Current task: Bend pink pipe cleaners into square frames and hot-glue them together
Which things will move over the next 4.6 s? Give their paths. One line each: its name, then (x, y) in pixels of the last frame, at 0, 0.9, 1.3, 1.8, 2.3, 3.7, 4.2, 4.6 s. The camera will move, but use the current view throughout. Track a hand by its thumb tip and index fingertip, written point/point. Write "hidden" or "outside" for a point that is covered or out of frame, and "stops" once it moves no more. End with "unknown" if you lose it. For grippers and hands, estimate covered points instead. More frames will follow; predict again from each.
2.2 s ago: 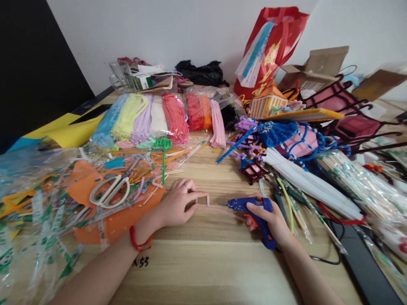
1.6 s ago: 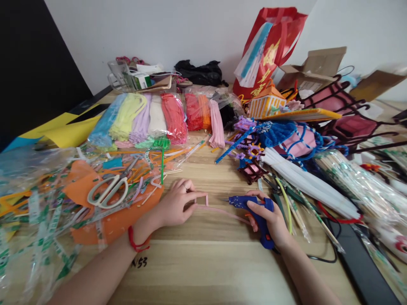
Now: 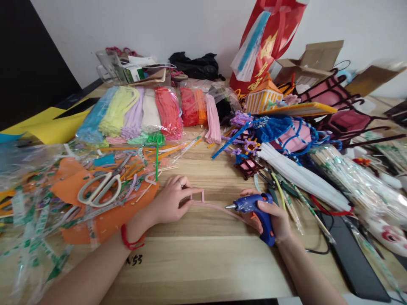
right hand: (256, 203)/(242, 196) (260, 204)/(243, 195) (252, 201)/(241, 192) (251, 202)/(239, 194) (252, 201)/(242, 195) (245, 198)/(241, 195) (247, 200)/(244, 195) (248, 200)/(244, 195)

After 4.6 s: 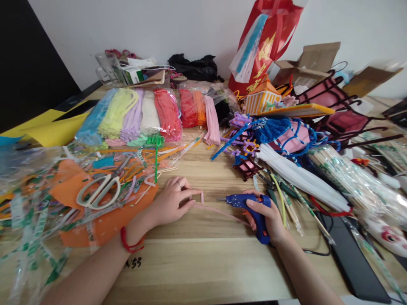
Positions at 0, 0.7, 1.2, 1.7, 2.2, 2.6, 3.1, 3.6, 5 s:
blue hot glue gun: (253, 207) (252, 202) (255, 202) (257, 202) (256, 202) (258, 200) (260, 200) (260, 198) (258, 202)
right hand: (247, 201)/(244, 196) (245, 195)/(243, 197) (249, 195)/(244, 199) (252, 195)/(245, 196) (250, 194)/(245, 202) (252, 192)/(249, 205) (255, 191)/(252, 196) (254, 191)/(248, 185) (253, 196)/(249, 195)

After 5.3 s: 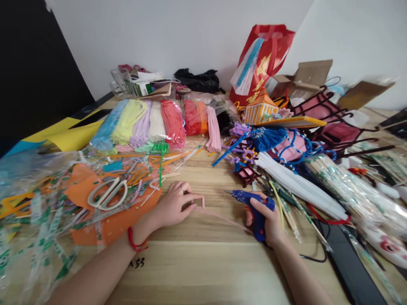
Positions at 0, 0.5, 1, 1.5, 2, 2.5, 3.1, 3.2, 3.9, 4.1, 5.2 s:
blue hot glue gun: (256, 205) (254, 207) (230, 172) (224, 174) (226, 172) stops
bent pink pipe cleaner: (203, 205) (203, 203) (205, 180) (204, 175) stops
left hand: (196, 205)/(204, 199) (200, 209)/(203, 196) (205, 183)/(206, 175) (202, 177)/(202, 164) (203, 176)/(205, 171) stops
right hand: (252, 200)/(248, 199) (250, 198)/(245, 202) (228, 161)/(224, 171) (221, 166)/(218, 169) (224, 164)/(218, 169) (225, 165)/(221, 173) (226, 165)/(226, 173) (226, 165)/(225, 172) (227, 166)/(224, 175) (225, 165)/(221, 173) (225, 163)/(222, 169)

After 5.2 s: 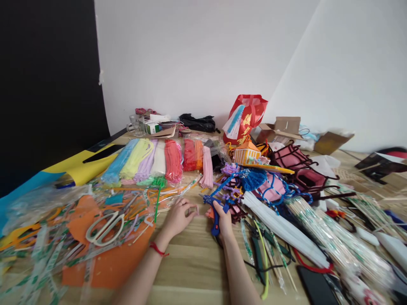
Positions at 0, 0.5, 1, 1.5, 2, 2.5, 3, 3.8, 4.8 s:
right hand: (215, 202)/(212, 206) (213, 201)/(210, 207) (213, 202)/(212, 208) (215, 201)/(212, 207) (216, 201)/(214, 213) (217, 202)/(212, 210) (220, 203)/(217, 218) (217, 203)/(213, 213) (216, 202)/(210, 210)

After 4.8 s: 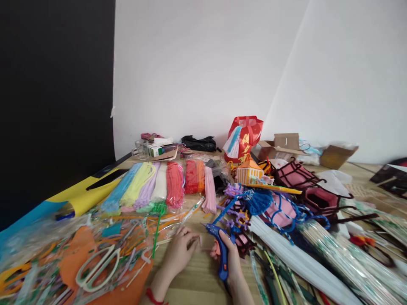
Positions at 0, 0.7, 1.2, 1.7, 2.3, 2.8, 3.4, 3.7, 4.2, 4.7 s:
right hand: (221, 231)/(215, 241) (221, 229)/(216, 242) (222, 229)/(215, 242) (219, 230)/(215, 242) (218, 230)/(215, 242) (220, 230)/(219, 250) (218, 229)/(213, 241) (215, 230)/(212, 241) (217, 231)/(213, 236) (219, 230)/(214, 245)

